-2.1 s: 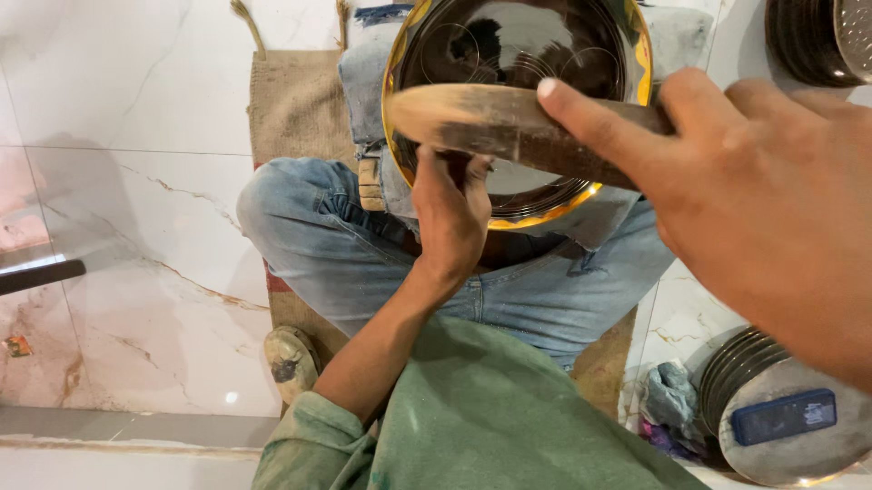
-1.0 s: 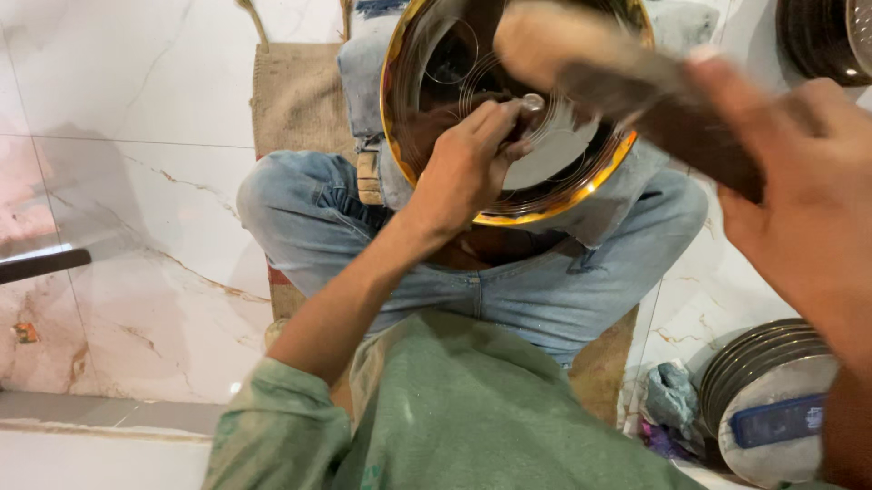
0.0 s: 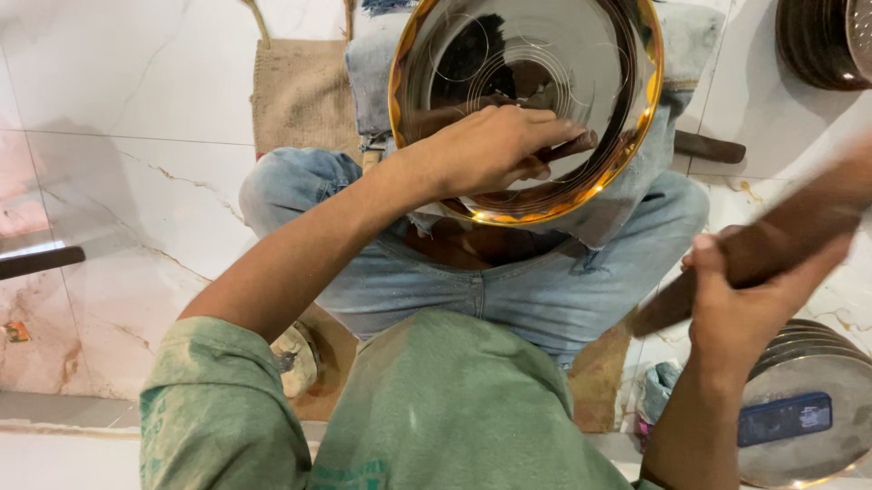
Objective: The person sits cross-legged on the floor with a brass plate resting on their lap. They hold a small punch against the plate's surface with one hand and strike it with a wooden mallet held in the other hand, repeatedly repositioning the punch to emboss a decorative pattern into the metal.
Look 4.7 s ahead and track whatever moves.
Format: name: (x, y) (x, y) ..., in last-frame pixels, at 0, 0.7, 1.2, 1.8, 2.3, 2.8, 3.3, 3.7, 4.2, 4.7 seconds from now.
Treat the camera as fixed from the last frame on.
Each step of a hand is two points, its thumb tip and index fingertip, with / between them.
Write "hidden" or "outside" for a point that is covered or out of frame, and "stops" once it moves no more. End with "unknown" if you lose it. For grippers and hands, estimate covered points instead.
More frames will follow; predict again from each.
wooden mallet stick: (777, 242) (638, 132) (596, 128) (610, 93) (708, 152) (646, 258) (671, 246) (710, 216) (665, 105) (563, 130)
small metal punch: (565, 147) (501, 129) (458, 153) (475, 143) (549, 134) (580, 192) (578, 157) (573, 164) (511, 119) (453, 166)
left hand: (542, 175)/(582, 134) (512, 154)/(503, 122) (493, 158)/(467, 140) (503, 156)/(484, 136) (539, 164)/(558, 124) (549, 207)/(595, 182) (542, 182)/(590, 149) (543, 183)/(585, 151) (511, 148)/(513, 107) (477, 161)/(451, 148)
right hand: (683, 242)/(820, 211) (691, 178)/(653, 88) (668, 161)/(572, 61) (648, 151)/(632, 33) (708, 201)/(745, 103) (625, 284)/(700, 251) (618, 283)/(703, 246) (627, 249)/(716, 209) (693, 176)/(690, 71) (660, 154)/(527, 91)

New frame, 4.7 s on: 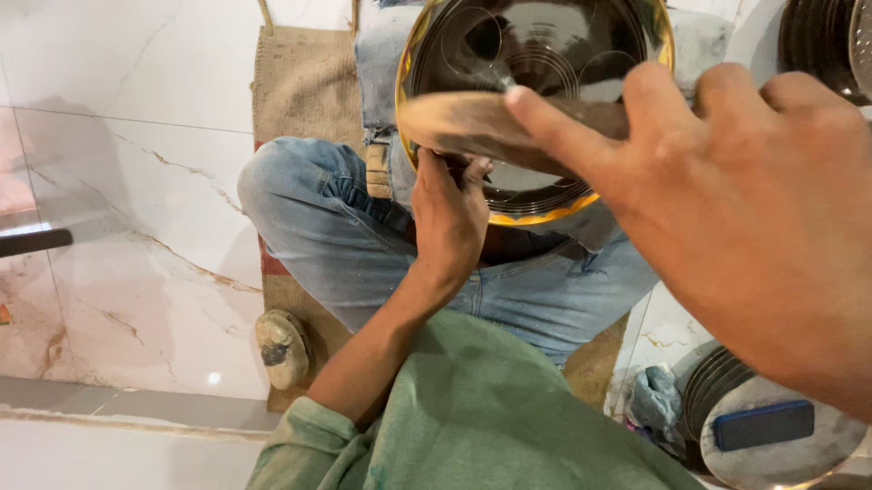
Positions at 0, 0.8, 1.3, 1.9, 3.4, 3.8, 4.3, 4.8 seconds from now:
wooden mallet stick: (572, 133) (605, 113) (667, 103) (648, 230) (683, 192) (683, 218) (735, 266) (682, 164)
small metal punch: (455, 163) (460, 149) (510, 124) (565, 157) (575, 125) (585, 155) (589, 151) (554, 113)
left hand: (480, 159)/(454, 145) (492, 152)/(470, 141) (524, 148)/(516, 119) (555, 183)/(582, 153) (552, 158)/(591, 113) (551, 176)/(599, 146) (551, 170)/(608, 140) (533, 140)/(569, 96)
right hand: (668, 162)/(538, 92) (631, 145)/(578, 20) (721, 185)/(684, 73) (638, 263)/(721, 219) (672, 231)/(753, 155) (641, 255)/(734, 219) (634, 272)/(735, 253) (705, 227)/(739, 131)

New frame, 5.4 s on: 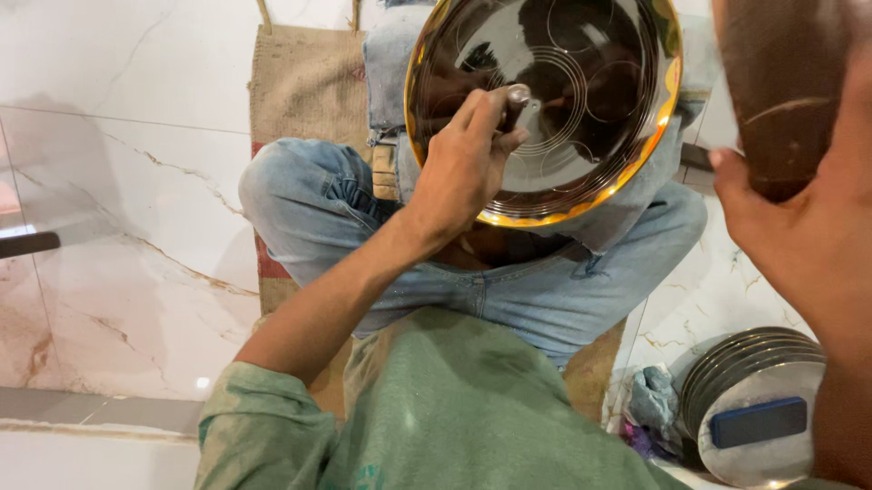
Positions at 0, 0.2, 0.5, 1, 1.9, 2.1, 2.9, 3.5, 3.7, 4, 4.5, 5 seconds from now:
wooden mallet stick: (779, 95) (779, 146) (716, 232) (715, 250) (640, 105) (603, 120) (676, 172) (689, 217) (741, 243) (669, 174) (624, 99) (568, 129)
small metal punch: (512, 108) (559, 119) (580, 158) (586, 151) (495, 107) (464, 131) (555, 127) (562, 117) (569, 126) (552, 124) (475, 113) (457, 172)
left hand: (523, 135)/(522, 89) (542, 148)/(570, 104) (549, 177)/(585, 147) (551, 161)/(594, 145) (507, 134)/(493, 103) (494, 138)/(468, 125) (537, 156)/(558, 110) (538, 152)/(578, 97) (540, 154)/(585, 108) (536, 153)/(566, 104) (492, 136)/(472, 113) (477, 152)/(455, 141)
right hand: (717, 157)/(773, 34) (717, 215)/(747, 143) (636, 264)/(717, 221) (624, 269)/(746, 247) (693, 160)/(653, 63) (666, 153)/(605, 70) (680, 228)/(738, 136) (633, 267)/(741, 220) (657, 236)/(787, 205) (667, 217)/(733, 145) (670, 150)/(622, 60) (658, 159)/(535, 88)

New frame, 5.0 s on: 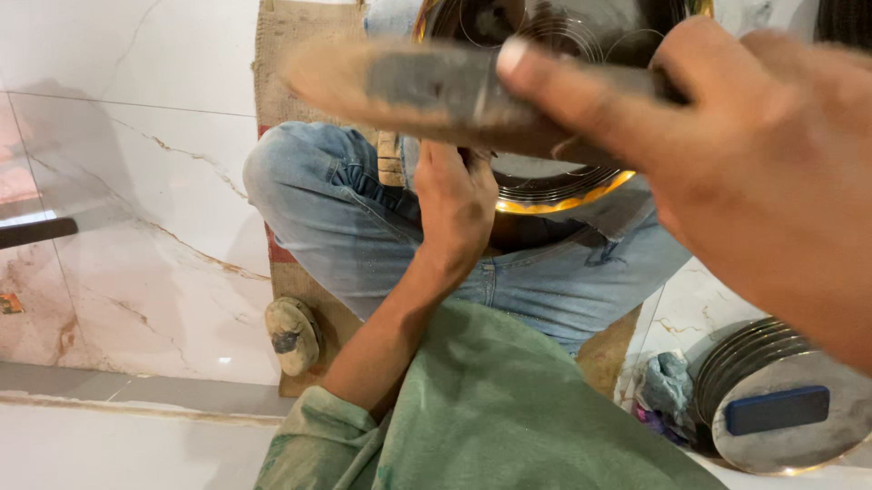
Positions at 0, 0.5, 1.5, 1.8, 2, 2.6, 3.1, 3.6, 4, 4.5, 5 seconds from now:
wooden mallet stick: (586, 112) (706, 144) (800, 191) (699, 150) (695, 123) (662, 129) (659, 132) (699, 241) (650, 310) (652, 270) (731, 143)
small metal punch: (467, 155) (550, 111) (533, 99) (514, 99) (493, 101) (447, 151) (458, 134) (583, 160) (582, 196) (583, 162) (485, 133)
shiny brass-rimmed plate: (561, 65) (556, 77) (551, 69) (545, 70) (543, 70) (540, 60) (537, 67) (530, 69) stops
left hand: (488, 134)/(465, 123) (536, 141)/(548, 97) (517, 133)/(541, 71) (512, 126)/(522, 75) (499, 126)/(500, 75) (468, 146)/(447, 127) (492, 123)/(475, 112) (561, 181)/(594, 144) (551, 209)/(598, 202) (556, 182)/(597, 149) (514, 145)/(489, 108)
right hand: (684, 144)/(550, 67) (726, 203)/(735, 142) (702, 199)/(842, 140) (700, 173)/(712, 62) (708, 152)/(676, 36) (618, 143)/(478, 70) (597, 187)/(704, 126) (635, 252)/(683, 239) (619, 317)/(645, 294) (643, 285)/(675, 244) (697, 157)/(678, 49)

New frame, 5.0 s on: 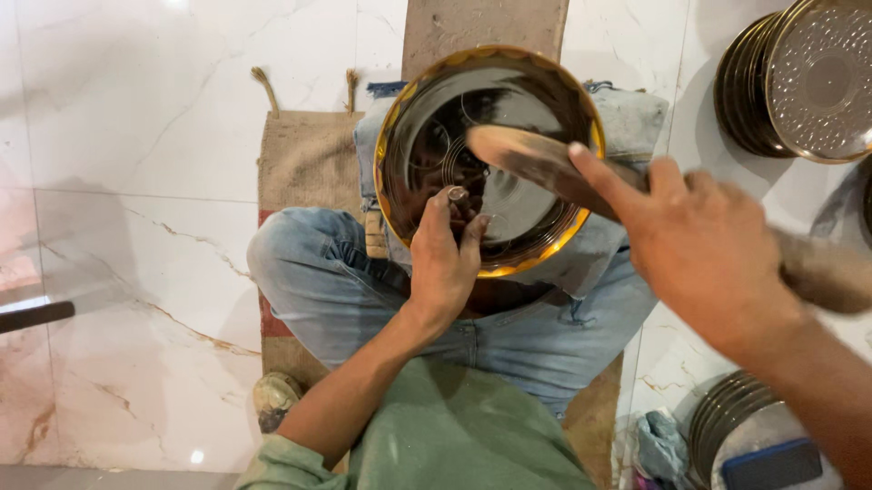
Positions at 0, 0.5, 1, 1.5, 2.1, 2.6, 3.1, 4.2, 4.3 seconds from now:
wooden mallet stick: (654, 211) (624, 187) (618, 283) (615, 348) (656, 316) (632, 213) (593, 173) (630, 326) (633, 318)
small metal punch: (458, 210) (480, 203) (542, 237) (560, 249) (553, 254) (461, 213) (456, 221) (554, 220) (550, 233)
left hand: (484, 219)/(460, 190) (493, 219)/(484, 187) (523, 261)/(555, 231) (532, 272)/(569, 258) (525, 271)/(567, 252) (487, 219)/(463, 189) (482, 219)/(461, 190) (534, 249)/(567, 217) (529, 254)/(566, 222)
right hand: (633, 223)/(599, 143) (637, 207)/(588, 125) (609, 315)/(660, 266) (571, 358)/(635, 339) (600, 333)/(649, 296) (632, 261)/(652, 177) (625, 180)/(578, 102) (582, 343)/(650, 313) (587, 338)/(657, 306)

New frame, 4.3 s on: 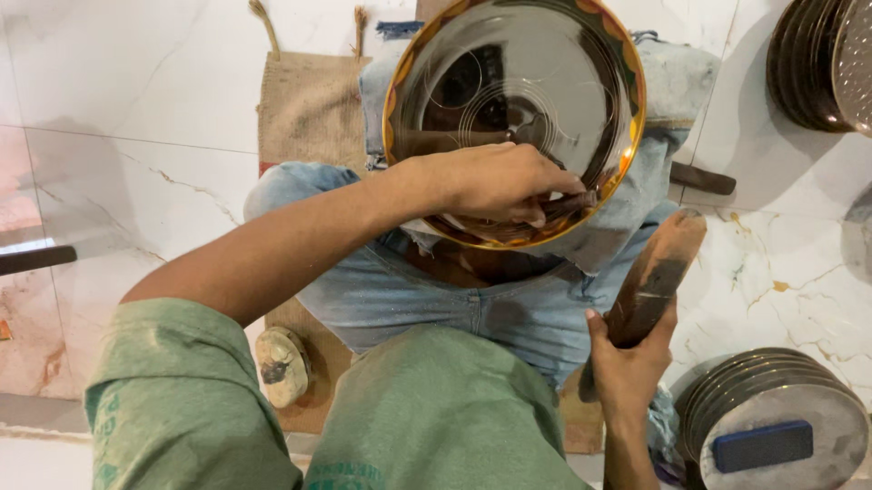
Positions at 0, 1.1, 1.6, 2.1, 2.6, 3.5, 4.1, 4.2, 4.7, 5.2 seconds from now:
wooden mallet stick: (644, 297) (641, 116) (612, 114) (681, 160) (687, 296) (704, 241) (651, 131) (710, 164) (593, 130) (695, 163)
small metal punch: (568, 204) (457, 174) (454, 177) (524, 169) (558, 217) (564, 188) (459, 174) (460, 176) (462, 167) (520, 155)
left hand: (543, 225)/(586, 193) (488, 181)/(463, 157) (482, 182)/(460, 165) (523, 195)/(533, 161) (533, 238)/(563, 215) (542, 210)/(578, 180) (486, 175)/(464, 162) (486, 176)/(462, 164) (488, 170)/(471, 164) (525, 178)/(528, 147)
right hand: (595, 314)/(672, 286) (668, 179)/(646, 70) (623, 141)/(588, 35) (679, 232)/(678, 144) (619, 299)/(694, 278) (633, 276)/(699, 220) (664, 164)/(610, 61) (670, 153)/(595, 59) (632, 150)/(543, 68) (682, 187)/(694, 92)

